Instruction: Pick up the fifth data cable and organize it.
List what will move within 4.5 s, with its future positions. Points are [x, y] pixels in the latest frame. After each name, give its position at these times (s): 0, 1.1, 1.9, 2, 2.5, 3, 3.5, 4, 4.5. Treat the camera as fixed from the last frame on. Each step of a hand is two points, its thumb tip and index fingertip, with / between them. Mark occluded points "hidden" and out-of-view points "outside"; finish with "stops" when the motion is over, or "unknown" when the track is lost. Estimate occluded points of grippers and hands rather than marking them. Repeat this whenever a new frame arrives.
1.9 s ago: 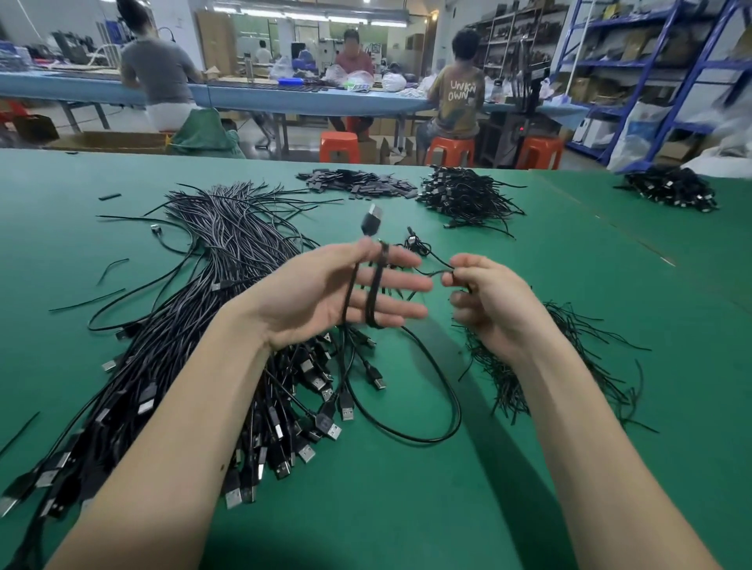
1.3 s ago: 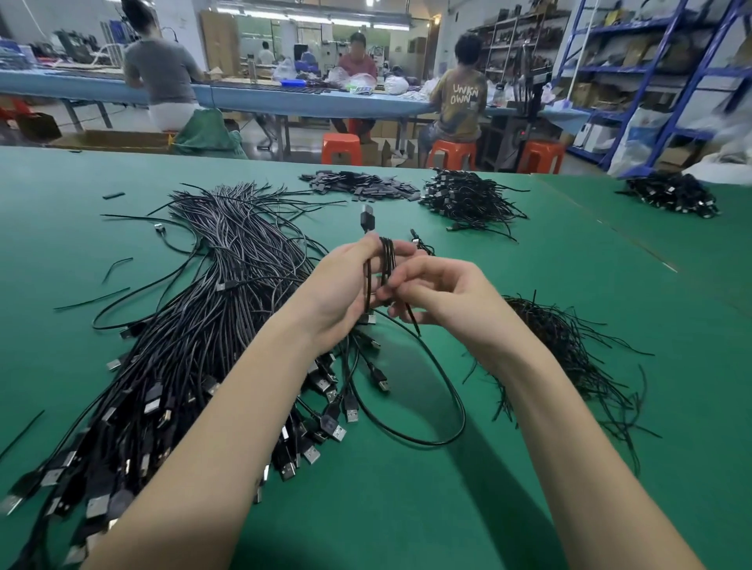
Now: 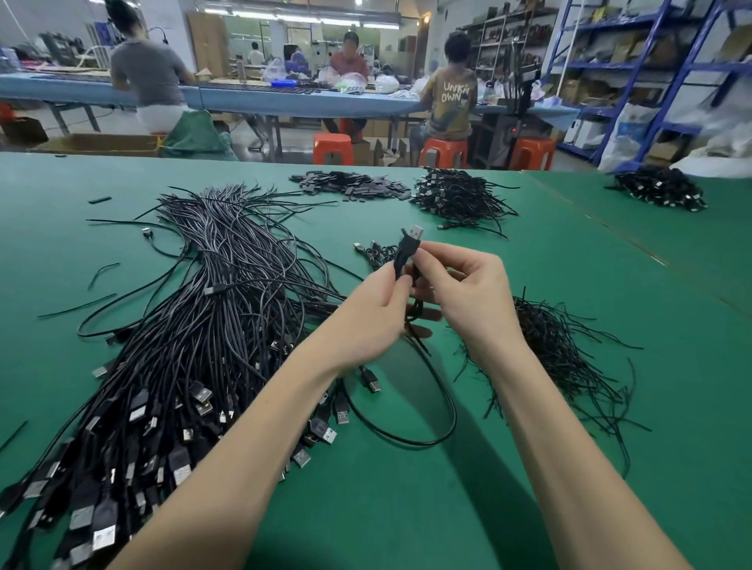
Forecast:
black USB data cable: [410, 282] [384, 301] [396, 288] [396, 288] [389, 283] [411, 295] [423, 299] [387, 301] [389, 290]
black twist tie: hidden [458, 360] [390, 286] [392, 287] [385, 284] [414, 297] [407, 288] [406, 285] [402, 274]
left hand: [410, 272]/[433, 273] [378, 290]/[376, 297] [388, 288]/[391, 300] [388, 290]/[391, 300] [376, 274]/[382, 288] [408, 284]/[409, 295] [417, 299]/[405, 305] [408, 293]/[409, 288] [404, 292]/[404, 274]
right hand: [417, 255]/[408, 250] [458, 362]/[467, 360] [396, 287]/[398, 291] [400, 289]/[400, 293] [406, 294]/[408, 290] [426, 298]/[420, 282] [414, 278]/[395, 269] [414, 291]/[415, 280] [412, 269]/[407, 269]

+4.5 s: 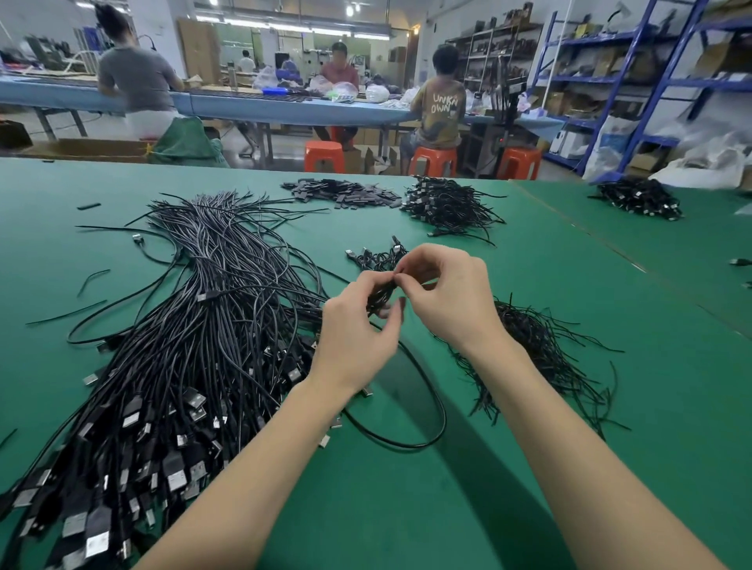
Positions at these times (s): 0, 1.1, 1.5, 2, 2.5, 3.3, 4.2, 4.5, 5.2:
black USB data cable: [381, 296] [370, 294] [377, 285] [369, 293] [381, 290] [377, 301] [378, 297] [378, 297] [378, 263]
black twist tie: [394, 281] [388, 282] [390, 277] [384, 287] [394, 293] [390, 298] [392, 296] [389, 300] hidden
left hand: [396, 298]/[395, 281] [383, 275]/[377, 271] [388, 275]/[379, 262] [384, 276]/[376, 273] [394, 280]/[384, 270] [392, 287]/[386, 286] [389, 284]/[382, 281] [387, 287]/[379, 282] [382, 249]/[374, 249]
right hand: [403, 276]/[399, 276] [404, 287]/[395, 271] [388, 278]/[396, 290] [389, 297]/[386, 282] [393, 288]/[394, 296] [394, 303]/[400, 308] [401, 293]/[402, 300] [396, 299]/[393, 303] [394, 322]/[393, 326]

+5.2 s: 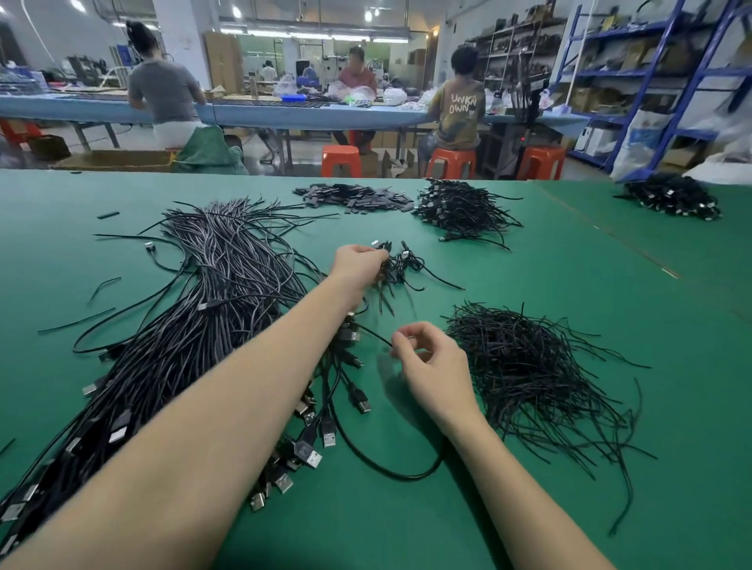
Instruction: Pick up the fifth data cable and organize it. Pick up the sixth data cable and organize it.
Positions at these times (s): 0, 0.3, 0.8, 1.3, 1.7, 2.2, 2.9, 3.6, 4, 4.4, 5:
black USB data cable: hidden hidden hidden hidden [340, 317] [310, 310] [344, 310] [378, 306] [384, 286] [386, 332] [404, 311]
looped black USB cable: [441, 458] [441, 458] [441, 458] [422, 466] stops
left hand: [386, 255]/[379, 256] [403, 253]/[394, 253] [359, 292]/[371, 304] [374, 362]/[353, 383] [354, 349]/[344, 359] [354, 349]/[338, 367] [354, 336]/[331, 344] [387, 252]/[384, 300] [390, 241]/[391, 280] [325, 246]/[341, 268] [341, 242]/[373, 259]
right hand: [395, 333]/[394, 338] [397, 344]/[392, 356] [360, 369]/[361, 349] [393, 335]/[387, 332] [375, 329]/[354, 323] [326, 314]/[312, 313] [357, 316]/[353, 314] [380, 347]/[364, 346] [375, 335]/[373, 355] [393, 340]/[376, 350] [439, 317]/[429, 313]

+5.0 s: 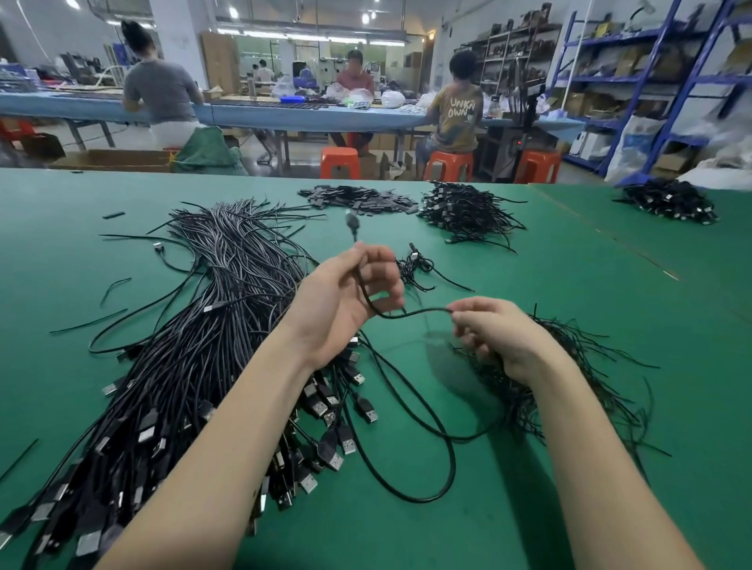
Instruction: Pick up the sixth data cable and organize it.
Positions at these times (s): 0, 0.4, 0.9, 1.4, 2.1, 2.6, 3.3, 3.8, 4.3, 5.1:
black USB data cable: [423, 311] [432, 323] [391, 320] [389, 288] [402, 338] [376, 293] [398, 293] [402, 293] [425, 301] [393, 299]
left hand: [365, 244]/[397, 261] [401, 272]/[435, 293] [396, 269]/[435, 301] [379, 269]/[406, 290] [408, 306]/[430, 342] [362, 259]/[387, 268] [389, 270]/[400, 305] [401, 283]/[423, 284] [429, 289]/[435, 303] [387, 286]/[385, 290]
right hand: [455, 318]/[445, 314] [419, 259]/[405, 258] [433, 331]/[422, 320] [431, 291]/[422, 287] [437, 291]/[432, 288] [397, 348]/[386, 357] [413, 283]/[410, 276] [415, 272]/[410, 266] [417, 262]/[425, 282] [465, 342]/[465, 343]

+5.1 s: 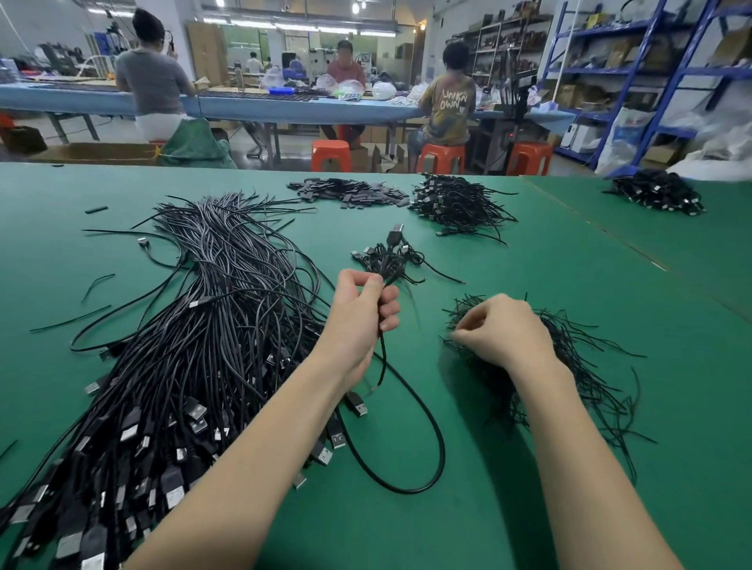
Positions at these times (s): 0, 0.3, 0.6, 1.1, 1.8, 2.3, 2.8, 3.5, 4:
black USB data cable: [382, 291] [377, 294] [378, 294] [386, 288] [390, 285] [394, 283] [391, 283] [429, 318] [413, 310]
black twist tie: hidden [451, 346] [434, 303] [379, 280] [384, 281] [387, 278] [399, 288] [422, 301] [419, 296]
left hand: [376, 279]/[373, 283] [371, 277]/[371, 281] [372, 277]/[372, 281] [377, 278]/[378, 285] [383, 268]/[380, 286] [383, 267]/[384, 281] [382, 267]/[381, 281] [431, 314]/[418, 320] [427, 314]/[419, 319]
right hand: [455, 334]/[455, 335] [460, 346]/[455, 342] [427, 274]/[429, 280] [397, 286]/[382, 285] [402, 285]/[401, 283] [400, 286]/[401, 282] [406, 289]/[402, 282] [433, 305]/[420, 295] [422, 282]/[423, 290]

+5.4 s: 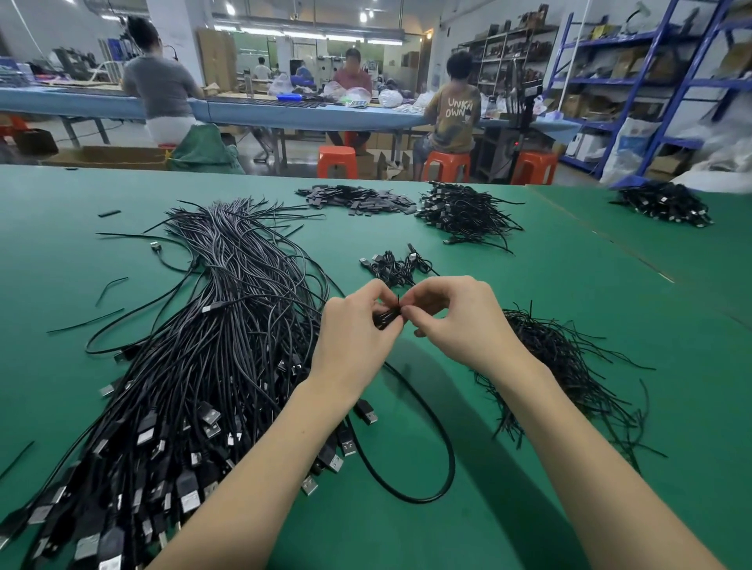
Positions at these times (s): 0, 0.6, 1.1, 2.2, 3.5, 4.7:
black USB data cable: [387, 317] [389, 309] [409, 281] [383, 283] [383, 286] [399, 274]
black twist tie: [399, 308] [398, 297] [413, 292] [392, 288] [393, 290] hidden
left hand: [402, 316]/[397, 309] [401, 291]/[398, 291] [408, 295]/[400, 274] [390, 280]/[383, 272] [388, 285]/[381, 276] [396, 262]/[394, 267]
right hand: [409, 309]/[403, 310] [408, 293]/[406, 291] [410, 294]/[409, 299] [396, 294]/[400, 272] [398, 292]/[398, 288] [392, 333]/[391, 346]

